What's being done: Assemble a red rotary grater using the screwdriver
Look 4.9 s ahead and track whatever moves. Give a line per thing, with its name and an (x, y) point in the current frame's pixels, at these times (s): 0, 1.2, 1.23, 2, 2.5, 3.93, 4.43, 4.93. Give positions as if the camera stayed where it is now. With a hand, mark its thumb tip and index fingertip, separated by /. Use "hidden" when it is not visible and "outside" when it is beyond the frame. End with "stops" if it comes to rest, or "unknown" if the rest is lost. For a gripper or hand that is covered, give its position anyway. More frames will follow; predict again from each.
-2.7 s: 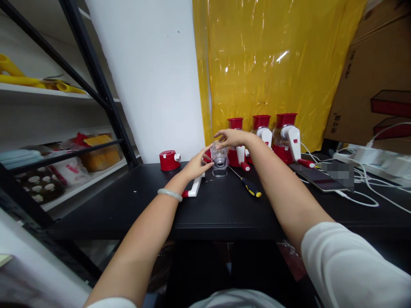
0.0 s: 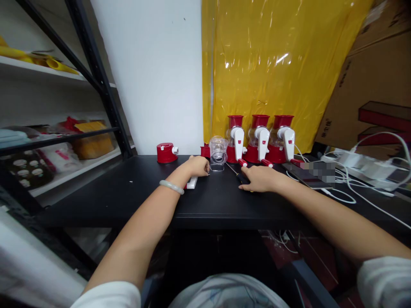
black and yellow screwdriver: (241, 177) (257, 141) (256, 141) (261, 140) (257, 141) hidden (256, 140) (257, 140)
left hand: (205, 175)/(207, 174) (205, 173)/(207, 175) (205, 173)/(207, 175) (213, 158)/(212, 158) (213, 158)/(213, 158) (212, 159)/(212, 159) (214, 159)/(212, 158) (215, 157)/(212, 159)
right hand: (239, 188)/(243, 177) (275, 110)/(270, 125) (275, 112)/(270, 127) (287, 125)/(282, 132) (284, 123)/(276, 132) unknown

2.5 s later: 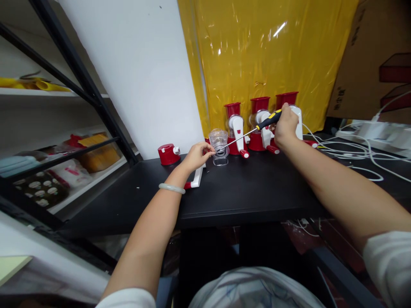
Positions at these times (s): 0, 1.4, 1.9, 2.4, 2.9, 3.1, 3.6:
black and yellow screwdriver: (259, 127) hidden (258, 126) (258, 126) (266, 120) (271, 117) (273, 115)
left hand: (214, 153)/(214, 153) (213, 154)/(213, 154) (215, 154)/(213, 152) (216, 152)/(213, 153) (215, 150)/(209, 143) (219, 151)/(211, 134) (229, 153)/(213, 134)

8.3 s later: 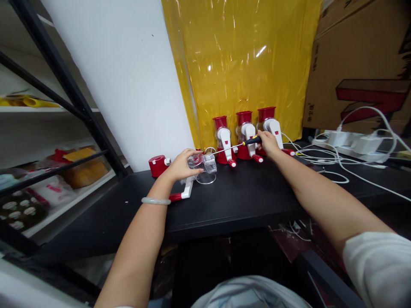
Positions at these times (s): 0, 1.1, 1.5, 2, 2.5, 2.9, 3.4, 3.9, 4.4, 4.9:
left hand: (202, 170)/(203, 153) (203, 161)/(202, 153) stops
right hand: (257, 130)/(258, 136) (264, 134)/(258, 139) (258, 134)/(260, 140) (260, 137)/(257, 140) (262, 137)/(257, 140) (259, 134)/(259, 140) (258, 135)/(259, 140) (258, 135)/(258, 140) (259, 136)/(258, 140) (261, 137)/(257, 139)

